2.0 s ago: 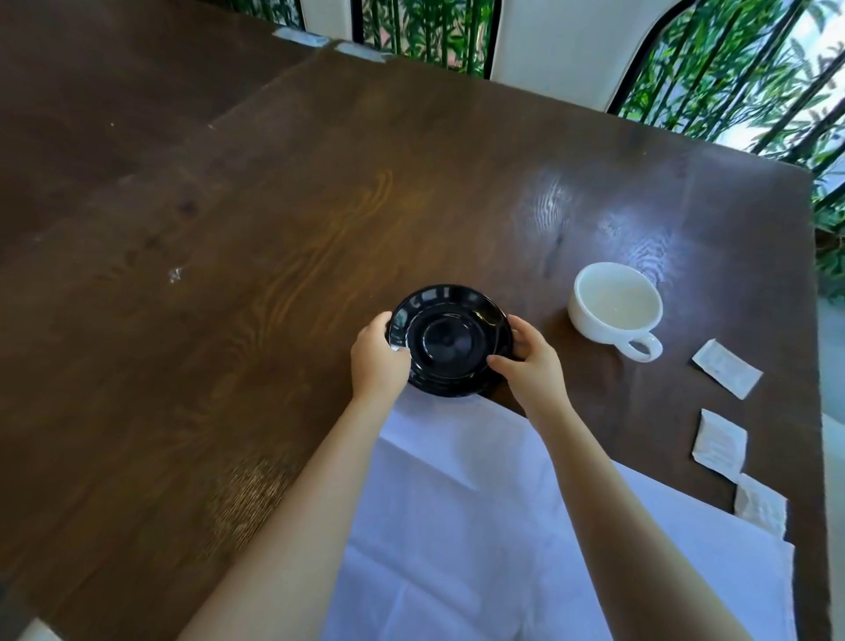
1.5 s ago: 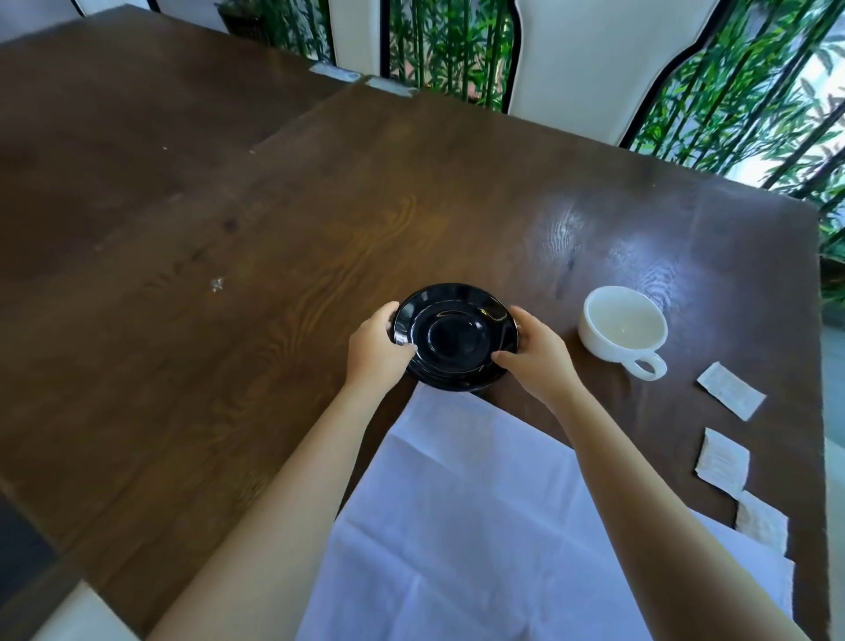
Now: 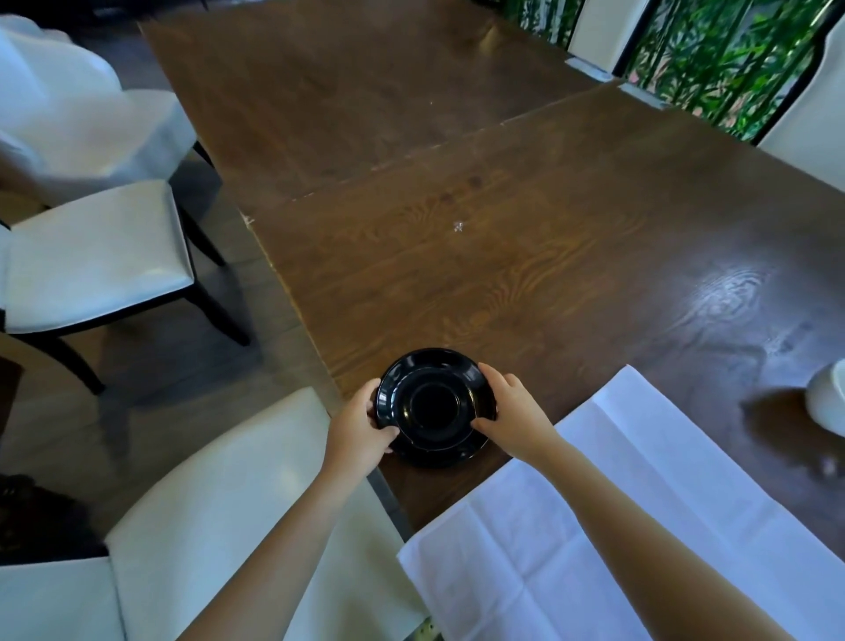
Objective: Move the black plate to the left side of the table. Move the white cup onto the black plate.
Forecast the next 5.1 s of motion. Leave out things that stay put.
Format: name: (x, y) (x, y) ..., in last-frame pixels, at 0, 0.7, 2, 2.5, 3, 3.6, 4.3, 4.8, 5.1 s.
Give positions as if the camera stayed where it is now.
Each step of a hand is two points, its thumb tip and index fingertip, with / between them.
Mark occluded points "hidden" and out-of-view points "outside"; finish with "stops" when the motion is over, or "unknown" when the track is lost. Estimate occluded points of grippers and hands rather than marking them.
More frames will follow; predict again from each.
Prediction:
black plate: (434, 406) (431, 424) stops
white cup: (829, 398) (829, 398) (829, 398) outside outside (818, 282) (440, 308) (433, 372) (438, 384)
left hand: (396, 427)/(390, 379) (471, 384)/(474, 348) (801, 422)/(821, 346) outside outside/(843, 363) (818, 321)/(821, 242) (428, 360)/(430, 272) (425, 417)/(424, 339) (428, 429)/(430, 352)
right hand: (469, 415)/(477, 357) (586, 443)/(584, 407) outside outside outside outside (477, 348)/(469, 381) (465, 407)/(457, 436) (468, 421)/(459, 444)

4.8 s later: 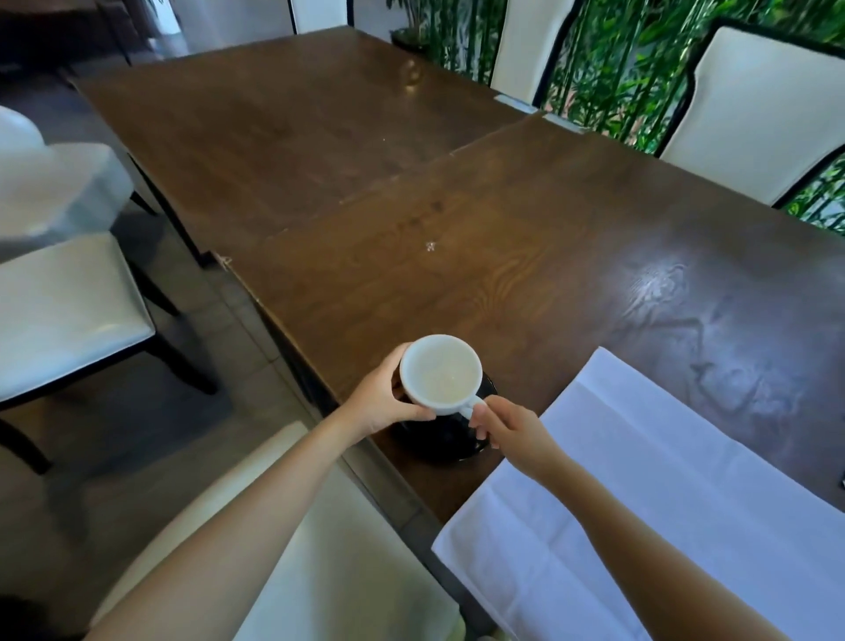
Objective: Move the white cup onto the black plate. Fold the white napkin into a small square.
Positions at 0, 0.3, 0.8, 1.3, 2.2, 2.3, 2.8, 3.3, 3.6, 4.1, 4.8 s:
white cloth napkin: (640, 529) (640, 529) (640, 529) (640, 529) (629, 507) (624, 503) (618, 507) (619, 510) (634, 525) (648, 524) (651, 519)
left hand: (441, 415)/(429, 344) (444, 426)/(437, 355) (444, 426)/(428, 351) (428, 415)/(413, 335) outside/(611, 592) outside/(609, 597) outside outside outside (596, 602)/(544, 530) (655, 432)/(660, 434)
right hand: (475, 400)/(472, 428) (478, 414)/(472, 437) (477, 415)/(471, 437) (488, 415)/(476, 418) outside outside outside outside outside outside outside

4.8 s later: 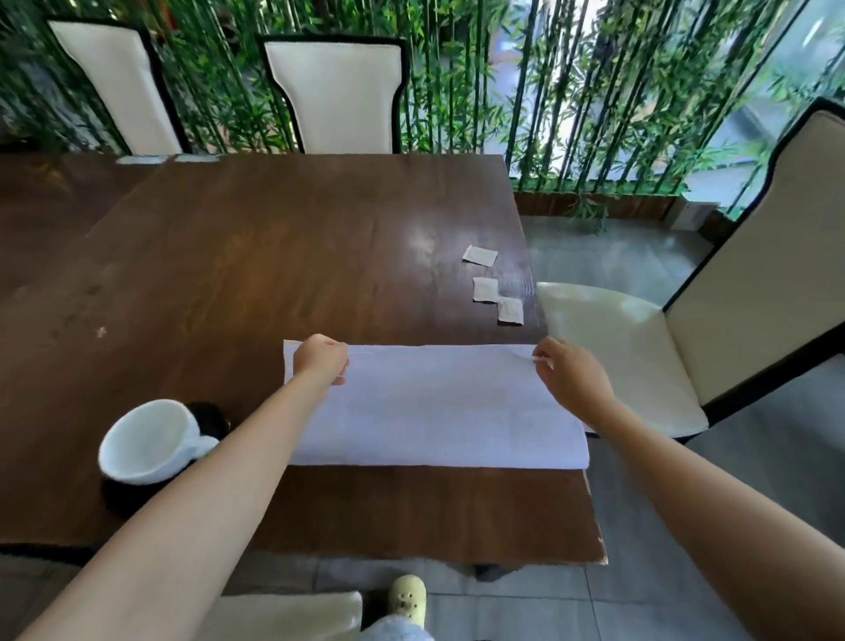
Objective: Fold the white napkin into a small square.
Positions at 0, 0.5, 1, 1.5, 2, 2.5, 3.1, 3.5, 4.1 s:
white cloth napkin: (433, 403) (428, 405) (427, 415) (429, 418) (430, 342) (427, 285) (429, 367) (427, 359) (424, 356)
left hand: (336, 350)/(344, 349) (350, 347)/(353, 337) (350, 353)/(351, 352) (339, 371)/(336, 370) (296, 302)/(299, 308) (282, 275)/(285, 277) (285, 386)/(298, 380) (284, 376)/(291, 374) (300, 338)/(304, 341)
right hand: (545, 358)/(541, 357) (536, 354)/(539, 346) (537, 350)/(534, 343) (536, 341)/(540, 348) (549, 274)/(552, 280) (562, 280)/(562, 283) (558, 396)/(558, 396) (564, 376)/(567, 387) (546, 329)/(547, 341)

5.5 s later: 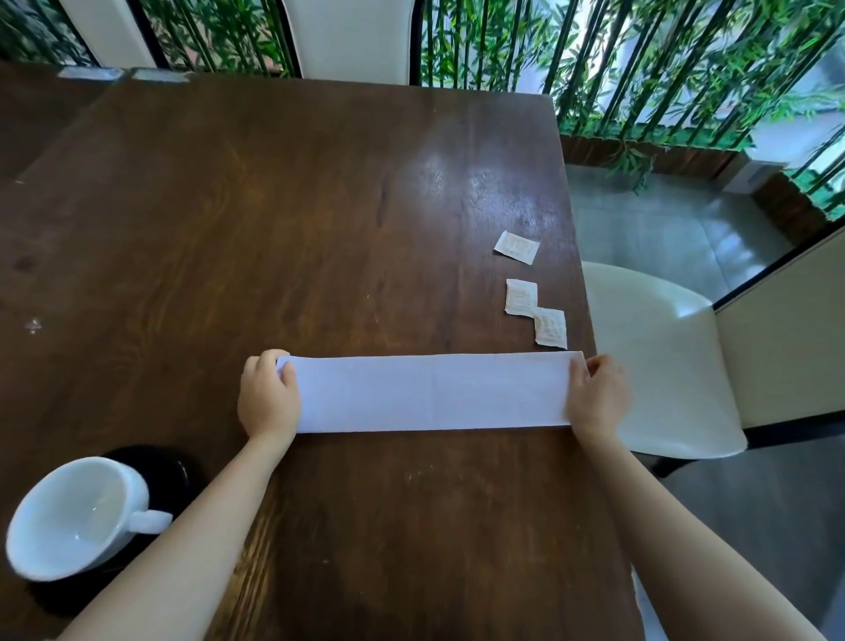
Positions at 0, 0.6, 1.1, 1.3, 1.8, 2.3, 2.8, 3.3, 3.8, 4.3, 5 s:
white cloth napkin: (433, 391) (424, 392) (428, 393) (427, 396) (401, 431) (377, 436) (363, 393) (365, 385) (366, 389) (369, 403) (371, 459)
left hand: (281, 362)/(283, 359) (377, 384)/(363, 348) (366, 389)/(335, 350) (365, 389)/(335, 350) (345, 378)/(347, 329) (352, 374)/(330, 340) (358, 319)/(342, 288) (349, 284)/(327, 257) (352, 315)/(336, 286) (420, 564)/(412, 547) (411, 594)/(396, 550)
right hand: (584, 359)/(588, 372) (414, 396)/(414, 358) (513, 383)/(516, 343) (512, 390)/(517, 348) (454, 503)/(496, 456) (400, 482)/(400, 429) (365, 430)/(380, 387) (370, 451)/(388, 410) (384, 491)/(391, 429) (460, 543)/(447, 520) (437, 530)/(438, 532)

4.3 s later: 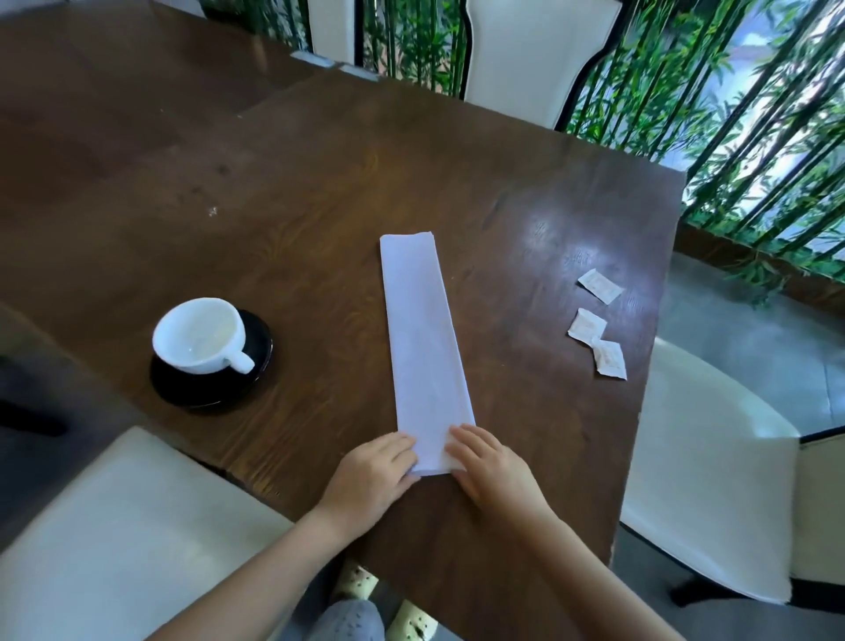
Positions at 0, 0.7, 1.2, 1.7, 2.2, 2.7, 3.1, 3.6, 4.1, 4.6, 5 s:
white cloth napkin: (425, 348) (415, 375) (417, 351) (416, 350) (416, 345) (418, 349) (418, 344) (417, 357) (418, 374) stops
left hand: (414, 494)/(413, 475) (407, 482)/(405, 454) (392, 361)/(395, 359) (389, 376)/(391, 364) (410, 390)/(397, 363) (414, 388)/(404, 361) (414, 382)/(403, 357) (421, 413)/(416, 380) (401, 355)/(400, 341) (393, 387)/(398, 363) (412, 457)/(414, 393)
right hand: (454, 494)/(450, 468) (442, 458)/(443, 460) (448, 366)/(447, 366) (449, 380)/(445, 363) (424, 380)/(435, 347) (431, 276)/(438, 287) (434, 260)/(433, 261) (440, 295)/(429, 290) (453, 363)/(436, 361) (441, 391)/(443, 349) (441, 388)/(442, 349)

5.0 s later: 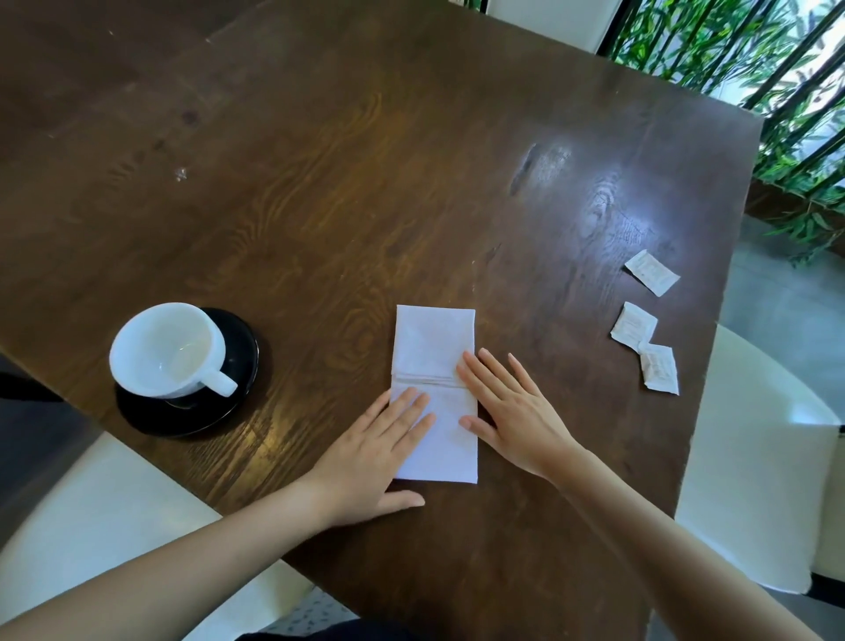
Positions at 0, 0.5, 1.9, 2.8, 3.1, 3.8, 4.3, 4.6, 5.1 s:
white cloth napkin: (434, 390) (436, 369) (439, 336) (438, 336) (437, 337) (436, 339) (453, 384) (478, 363) (512, 314)
left hand: (427, 493)/(428, 413) (420, 412)/(417, 408) (412, 289)/(417, 302) (417, 293)/(419, 282) (433, 326)/(433, 291) (420, 304)/(430, 282) (431, 348)/(431, 347) (457, 327)/(464, 326) (471, 261)/(483, 280)
right hand: (461, 413)/(461, 358) (486, 372)/(457, 372) (468, 300)/(463, 303) (473, 301)/(464, 300) (446, 326)/(449, 294) (497, 310)/(498, 289) (495, 367)/(499, 367) (517, 333)/(499, 355) (571, 265)/(553, 307)

